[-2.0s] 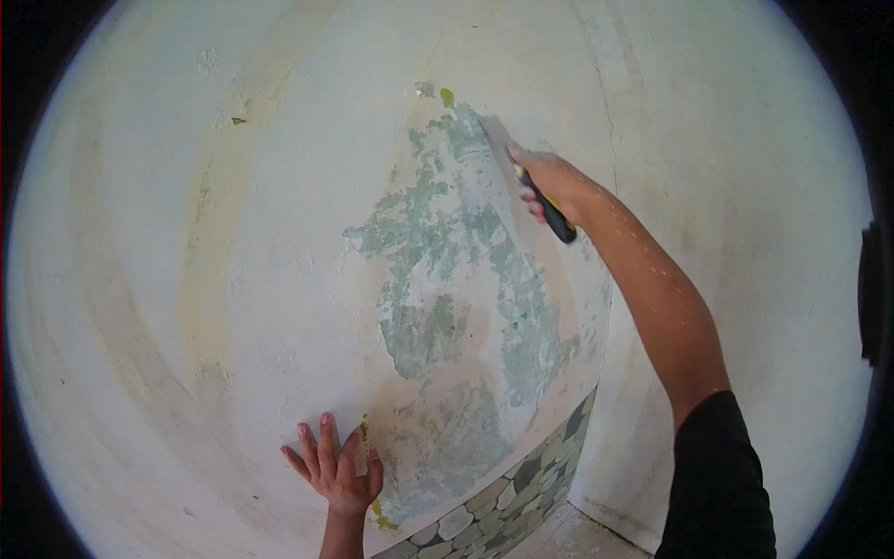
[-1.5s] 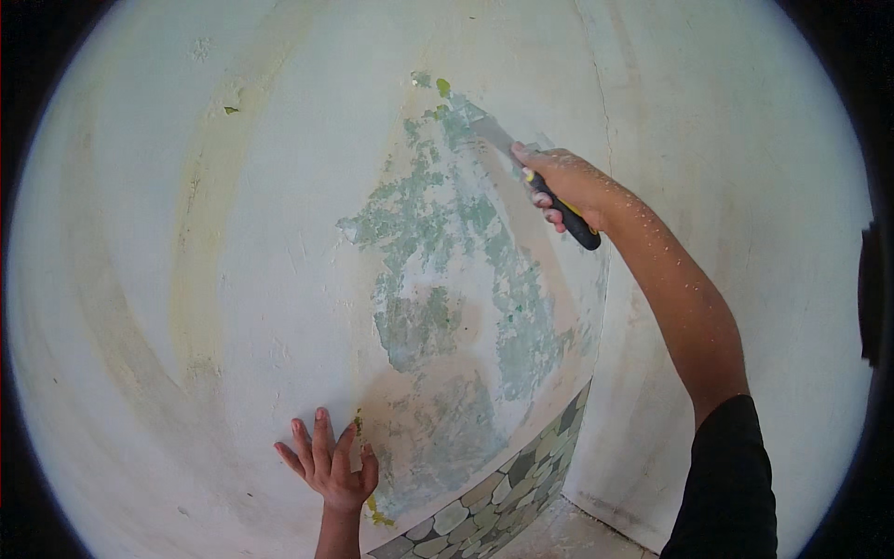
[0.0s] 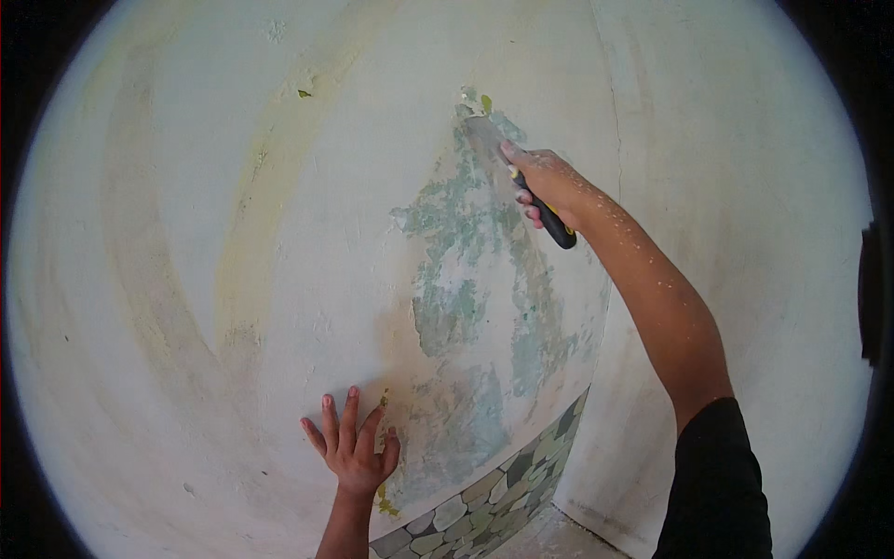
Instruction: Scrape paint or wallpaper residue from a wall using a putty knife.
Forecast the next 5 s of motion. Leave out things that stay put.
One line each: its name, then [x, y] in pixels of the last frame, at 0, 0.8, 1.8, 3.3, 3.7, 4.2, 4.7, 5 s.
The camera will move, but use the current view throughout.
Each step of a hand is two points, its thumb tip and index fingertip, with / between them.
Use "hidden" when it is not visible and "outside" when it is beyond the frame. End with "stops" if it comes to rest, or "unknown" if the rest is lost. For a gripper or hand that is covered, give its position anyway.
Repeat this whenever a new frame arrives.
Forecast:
putty knife with black and yellow handle: [518, 176] [501, 179] [539, 162] [502, 143] [510, 150] [517, 145] [519, 150] [497, 146]
right hand: [505, 143]/[517, 177] [482, 144]/[500, 177] [521, 128]/[538, 163] [478, 110]/[509, 149] [481, 113]/[512, 149] [485, 110]/[515, 146] [487, 114]/[524, 155] [466, 114]/[500, 155]

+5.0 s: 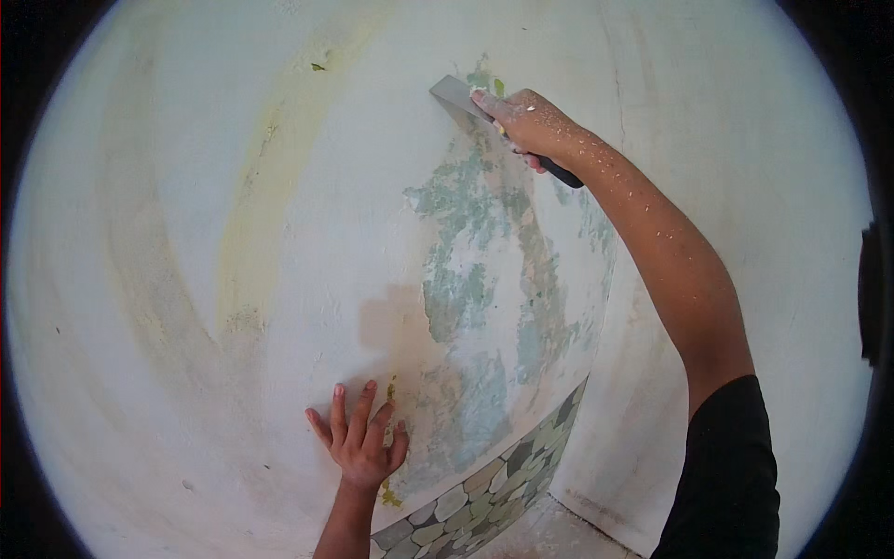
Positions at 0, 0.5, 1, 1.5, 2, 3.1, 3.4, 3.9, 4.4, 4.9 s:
putty knife with black and yellow handle: [503, 130] [474, 134] [500, 153] [506, 160] [529, 437] [597, 261] [585, 229] [582, 228] [579, 212] [577, 205]
right hand: [472, 97]/[506, 139] [444, 106]/[481, 149] [467, 122]/[503, 160] [468, 127]/[481, 148] [510, 418]/[528, 436] [598, 273]/[598, 249] [584, 233]/[581, 211] [582, 235]/[579, 213] [580, 224]/[578, 202] [578, 221]/[575, 198]

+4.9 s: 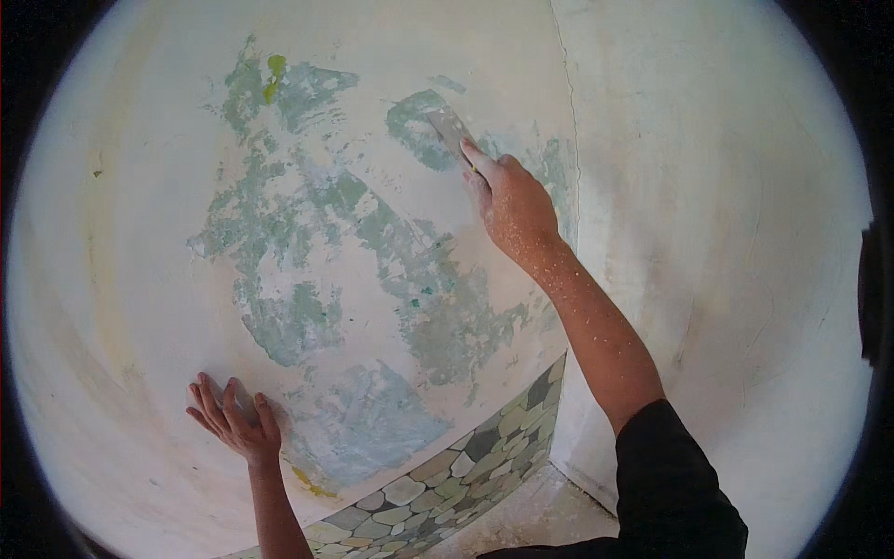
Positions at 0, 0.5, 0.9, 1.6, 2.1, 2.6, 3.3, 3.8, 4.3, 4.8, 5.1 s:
putty knife with black and yellow handle: [474, 164] [482, 161] [497, 172] [512, 202] [511, 196] [504, 191] [510, 193] [479, 204] [469, 195] [462, 185] [478, 204]
right hand: [476, 185]/[471, 154] [483, 180]/[479, 150] [497, 189]/[494, 162] [511, 213]/[508, 184] [512, 204]/[509, 178] [501, 200]/[500, 174] [509, 203]/[508, 177] [481, 214]/[476, 182] [470, 205]/[462, 173] [464, 200]/[462, 169] [481, 213]/[472, 179]

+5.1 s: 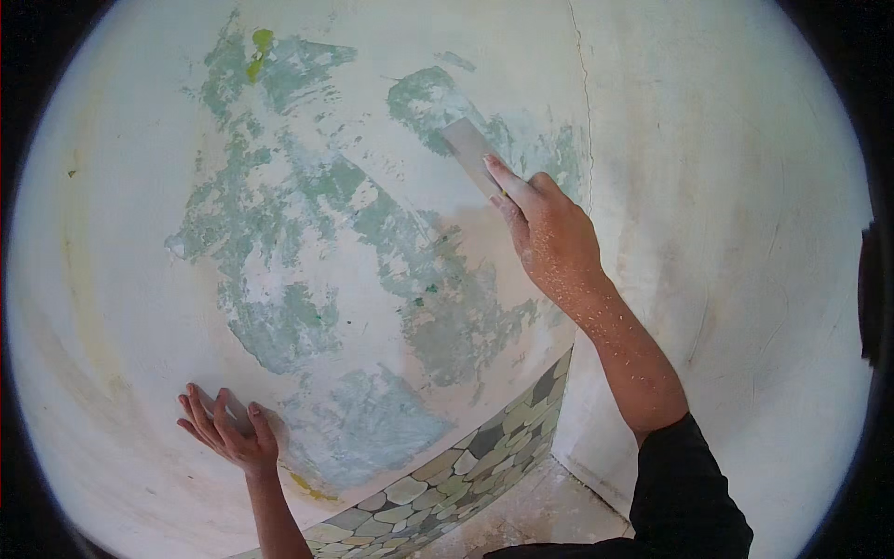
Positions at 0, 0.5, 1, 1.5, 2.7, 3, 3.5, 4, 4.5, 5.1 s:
putty knife with black and yellow handle: [499, 191] [481, 173] [470, 140] [578, 466] [583, 456] [602, 427] [573, 362] [539, 345] [540, 350] [561, 335]
left hand: [245, 404]/[221, 389] [248, 400]/[223, 384] [250, 402]/[225, 388] [250, 397]/[217, 381] [286, 506]/[262, 490] [277, 494]/[240, 474] [291, 478]/[233, 459] stops
right hand: [501, 202]/[491, 164] [482, 182]/[476, 142] [469, 166]/[465, 123] [571, 451]/[573, 464] [582, 444]/[579, 457] [599, 421]/[603, 433] [568, 354]/[572, 367] [534, 335]/[540, 347] [538, 336]/[544, 352] [549, 320]/[555, 336]

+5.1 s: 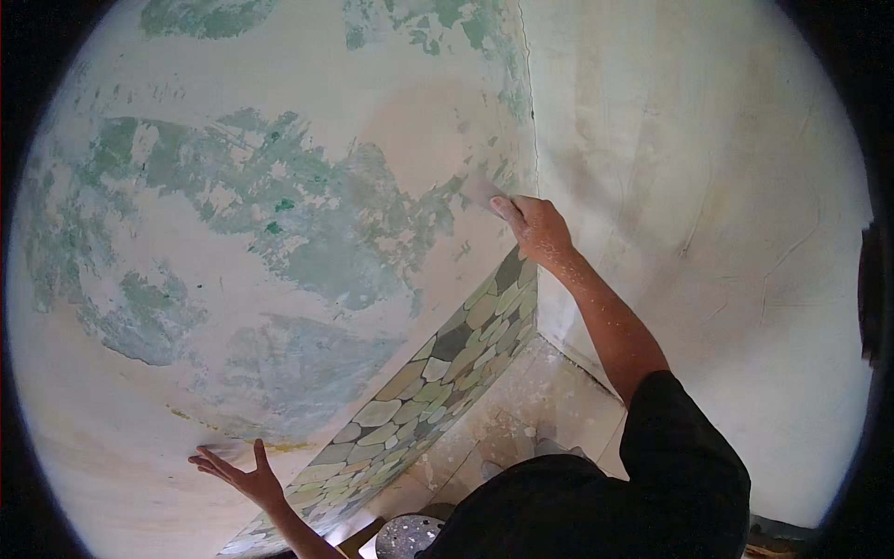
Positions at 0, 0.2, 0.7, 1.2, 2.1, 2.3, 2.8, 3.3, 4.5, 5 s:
putty knife with black and yellow handle: [507, 215] [482, 211] [479, 210] [493, 213] [481, 220] [489, 223] [481, 218] [472, 215] [487, 220] [478, 225]
right hand: [487, 199]/[501, 217] [472, 198]/[487, 212] [467, 199]/[487, 215] [483, 198]/[498, 216] [472, 206]/[490, 229] [475, 206]/[491, 230] [471, 204]/[487, 228] [465, 201]/[481, 226] [472, 202]/[488, 227] [467, 211]/[482, 237]

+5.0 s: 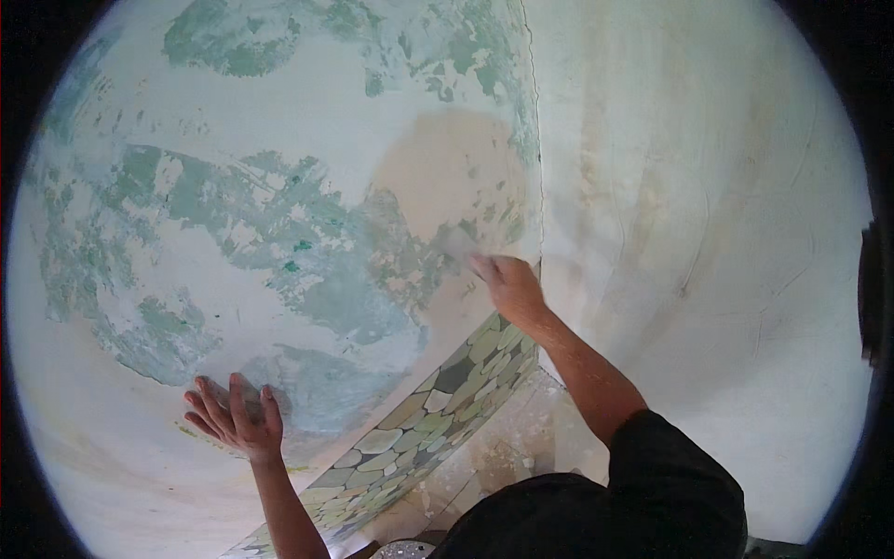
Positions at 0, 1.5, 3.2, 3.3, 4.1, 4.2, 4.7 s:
putty knife with black and yellow handle: [485, 267] [461, 248] [514, 244] [498, 237] [497, 230] [496, 231] [517, 237]
right hand: [475, 254]/[488, 278] [457, 234]/[473, 262] [508, 231]/[516, 254] [490, 222]/[503, 245] [489, 214]/[503, 238] [487, 214]/[499, 239] [507, 222]/[520, 245]

